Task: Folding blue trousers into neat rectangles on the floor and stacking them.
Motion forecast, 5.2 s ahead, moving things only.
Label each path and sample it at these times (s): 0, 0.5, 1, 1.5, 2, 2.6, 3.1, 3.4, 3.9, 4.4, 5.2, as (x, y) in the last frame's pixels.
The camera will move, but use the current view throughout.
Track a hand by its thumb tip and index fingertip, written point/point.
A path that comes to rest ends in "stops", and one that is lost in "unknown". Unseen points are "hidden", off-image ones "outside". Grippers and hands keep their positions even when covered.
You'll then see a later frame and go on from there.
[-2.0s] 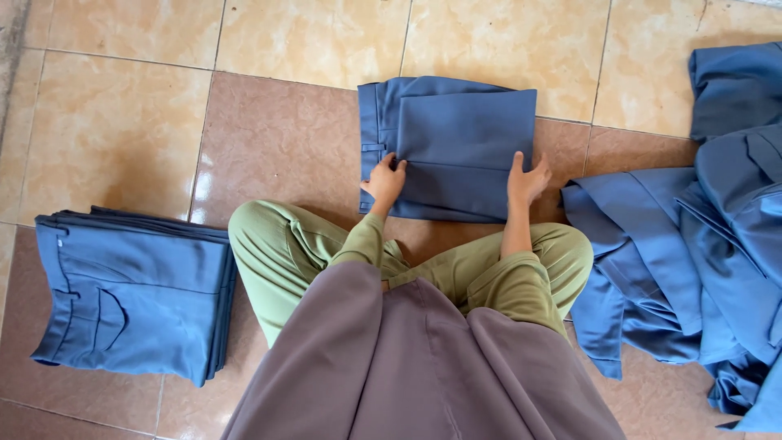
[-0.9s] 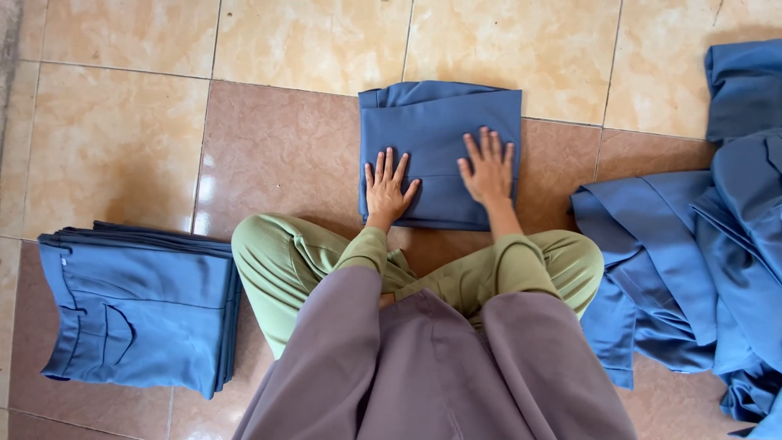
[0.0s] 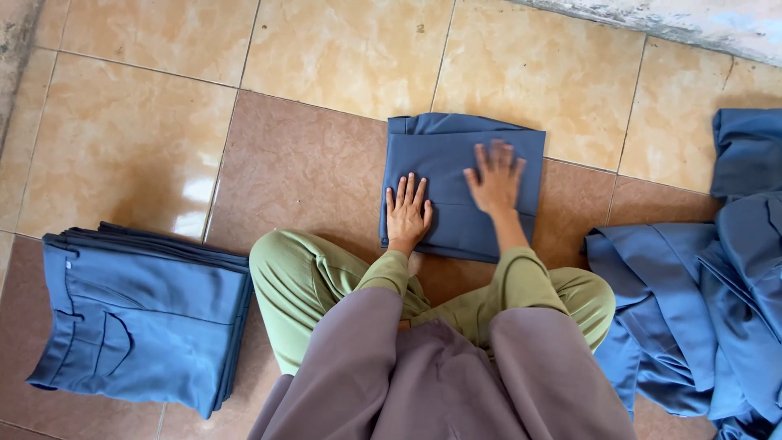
blue trousers: (462, 186) (465, 194) (568, 127) (471, 162) (453, 171) (455, 169) (461, 160) (459, 160) (463, 164) (470, 166) (260, 170)
left hand: (428, 202)/(424, 177) (430, 204)/(428, 179) (352, 187)/(362, 179) (340, 190)/(350, 185) (367, 181)/(364, 173) (427, 198)/(412, 168) (441, 161)/(428, 130) (448, 176)/(445, 147) (376, 159)/(353, 150) (433, 161)/(422, 163) (207, 219)/(211, 221)
right hand: (470, 170)/(483, 146) (512, 199)/(539, 193) (597, 113)/(617, 103) (450, 223)/(433, 198) (425, 245)/(416, 227) (459, 197)/(483, 173) (479, 160)/(502, 140) (462, 168)/(479, 141) (519, 175)/(542, 174) (512, 176)/(526, 173) (345, 126)/(346, 110)

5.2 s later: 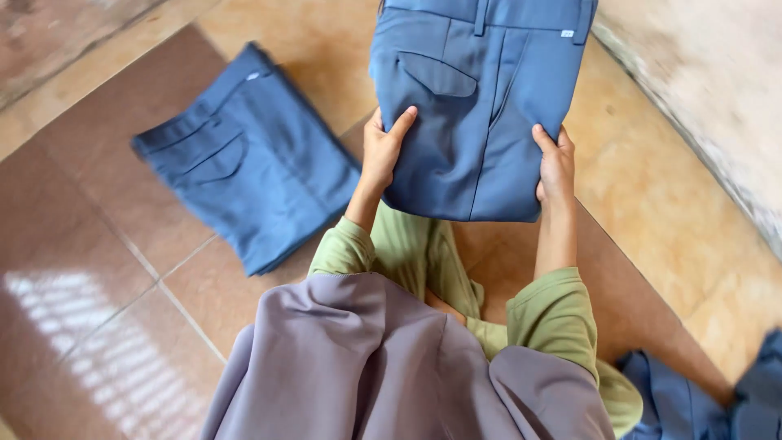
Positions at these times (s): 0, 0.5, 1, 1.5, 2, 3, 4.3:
blue trousers: (474, 104) (137, 137) (194, 159) (180, 155) (190, 150) (258, 141) (258, 141)
left hand: (411, 106)/(407, 110) (197, 158)/(200, 164) (238, 191)/(218, 209) (234, 196)/(183, 207) (272, 178)/(237, 168) (329, 144)/(299, 127) (630, 292)/(633, 265)
right hand: (537, 126)/(543, 116) (320, 103)/(317, 94) (305, 168)/(318, 132) (306, 168)/(314, 125) (277, 189)/(273, 154) (331, 147)/(338, 117) (638, 300)/(675, 310)

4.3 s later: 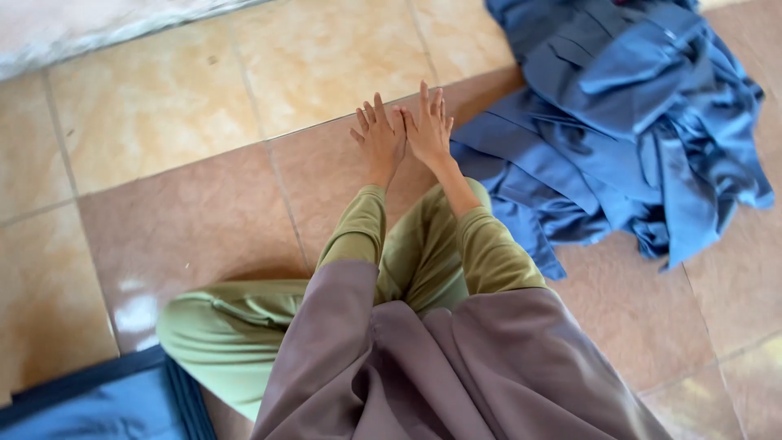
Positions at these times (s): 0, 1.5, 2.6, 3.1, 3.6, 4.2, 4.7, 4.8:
blue trousers: (617, 67) (491, 117) (380, 123) (268, 174) (264, 181) (267, 177) (239, 189) (237, 189)
left hand: (397, 112)/(376, 96) (437, 137)/(425, 122) (349, 147)/(348, 139) (230, 207)/(236, 203) (200, 240)/(148, 251) (215, 208)/(208, 209) (234, 194)/(166, 203) (241, 201)/(166, 196)
right hand: (405, 109)/(424, 81) (530, 159)/(524, 163) (414, 104)/(409, 109) (293, 145)/(294, 142) (316, 181)/(337, 169) (309, 171)/(332, 158) (248, 166)/(257, 175) (244, 175)/(256, 187)

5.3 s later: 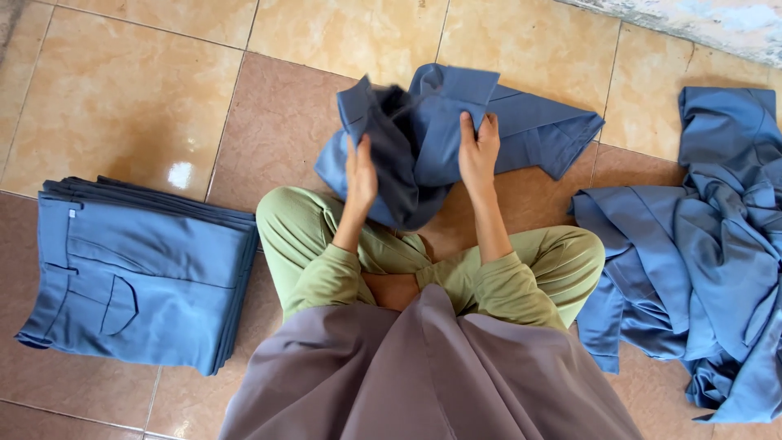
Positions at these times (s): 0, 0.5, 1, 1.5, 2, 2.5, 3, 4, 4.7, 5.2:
blue trousers: (428, 141) (435, 132) (363, 136) (368, 135) (481, 58) (454, 131) (386, 115) (350, 96) (343, 101) (347, 102)
left hand: (370, 131)/(358, 120) (397, 122)/(365, 99) (210, 106)/(227, 92) (231, 104)/(242, 84) (270, 67)/(288, 52) (353, 168)/(346, 181) (222, 106)/(204, 117) (371, 169)/(367, 156) (361, 158)/(352, 160) (354, 151)/(342, 151)
right hand: (462, 115)/(461, 125) (389, 176)/(380, 124) (415, 189)/(432, 162) (446, 174)/(448, 161) (595, 98)/(603, 90) (492, 194)/(492, 181) (492, 187)/(499, 169) (487, 81)/(485, 78) (482, 154)/(508, 133) (531, 124)/(538, 118)

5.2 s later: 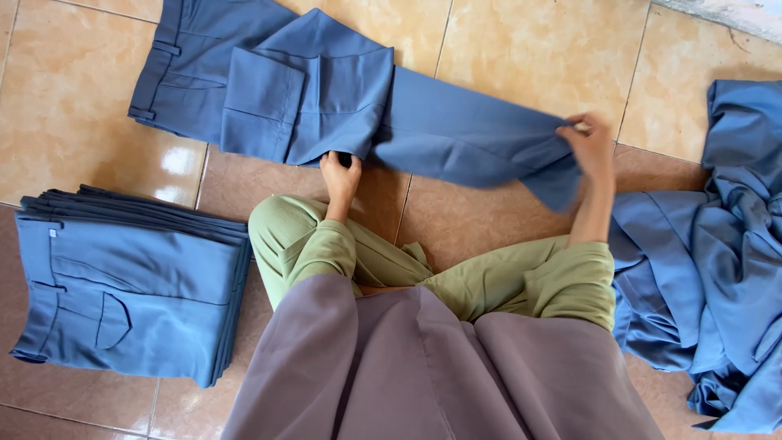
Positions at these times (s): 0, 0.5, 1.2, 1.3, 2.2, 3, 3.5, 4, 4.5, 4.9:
blue trousers: (348, 104) (358, 111) (367, 110) (373, 115) (379, 110) (377, 103) (370, 102) (350, 102) (350, 94) (346, 91)
left hand: (357, 156)/(345, 155) (346, 149)/(330, 145) (394, 134)/(388, 143) (431, 167)/(428, 169) (411, 184)/(415, 161) (360, 148)/(332, 118) (347, 136)/(309, 113) (306, 129)/(264, 117) (397, 157)/(382, 122) (407, 166)/(388, 123)
right hand: (555, 131)/(563, 124) (515, 160)/(529, 143) (499, 180)/(517, 157) (511, 168)/(520, 156) (531, 129)/(529, 127) (555, 182)/(564, 200) (547, 168)/(555, 186) (532, 172)/(554, 179) (539, 164)/(564, 170) (547, 154)/(556, 157)

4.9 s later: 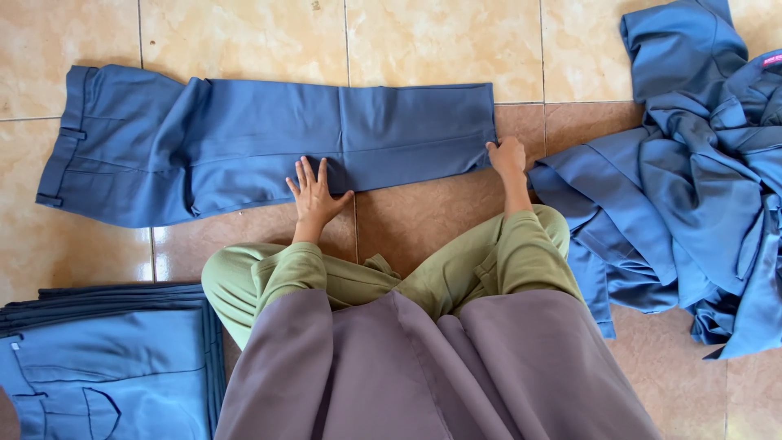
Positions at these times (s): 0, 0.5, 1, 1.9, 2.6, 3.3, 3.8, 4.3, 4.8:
blue trousers: (274, 141) (280, 138) (286, 144) (270, 149) (269, 151) (268, 153) (269, 155) (298, 155) (337, 165)
left hand: (351, 195)/(322, 160) (340, 190)/(335, 183) (344, 194)/(341, 190) (335, 185)/(311, 157) unknown
right hand: (490, 143)/(500, 144) (497, 139)/(504, 139) (510, 149)/(510, 155) (340, 185)/(337, 158) (382, 157)/(385, 130) (468, 130)/(484, 108) (485, 160)/(505, 157) (545, 137)/(543, 128) (566, 148)/(557, 136)

